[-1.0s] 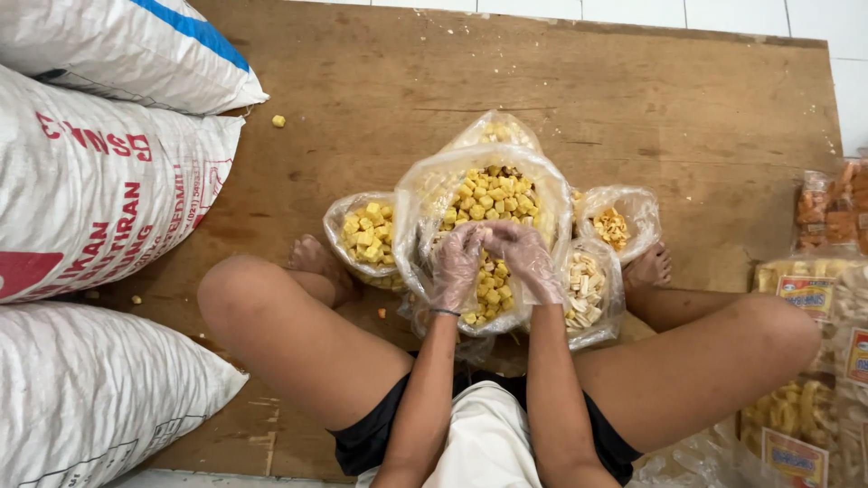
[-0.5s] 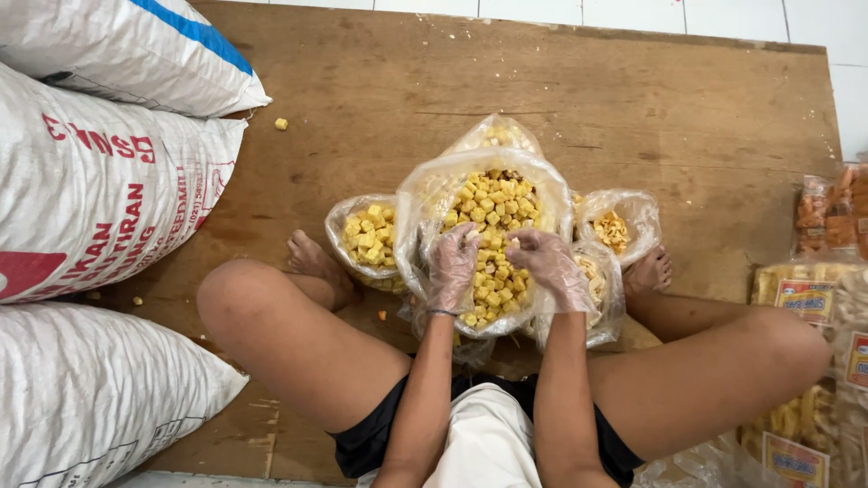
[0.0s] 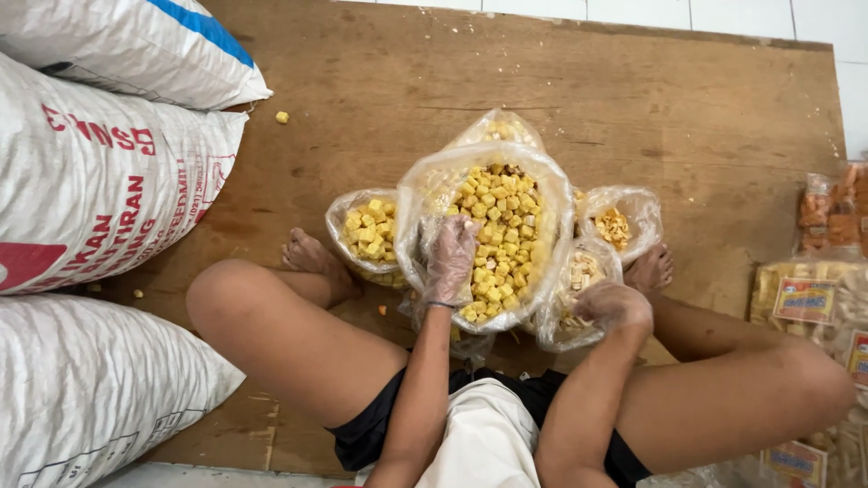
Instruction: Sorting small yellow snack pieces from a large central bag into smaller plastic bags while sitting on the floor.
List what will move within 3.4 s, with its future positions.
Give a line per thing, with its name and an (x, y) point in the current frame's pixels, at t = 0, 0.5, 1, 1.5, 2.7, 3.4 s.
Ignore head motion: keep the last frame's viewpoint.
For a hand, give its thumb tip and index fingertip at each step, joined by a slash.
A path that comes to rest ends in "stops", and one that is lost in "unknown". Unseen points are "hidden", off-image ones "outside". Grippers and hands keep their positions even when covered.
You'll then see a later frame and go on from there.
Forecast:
left hand: (468, 224)/(469, 223) (514, 246)/(501, 233) (504, 254)/(496, 249) (481, 257)/(468, 234) (468, 249)/(477, 242) (475, 245)/(480, 233)
right hand: (588, 318)/(582, 311) (530, 252)/(536, 244) (523, 259)/(522, 258) (565, 262)/(571, 270) (473, 257)/(475, 243) (479, 258)/(479, 244)

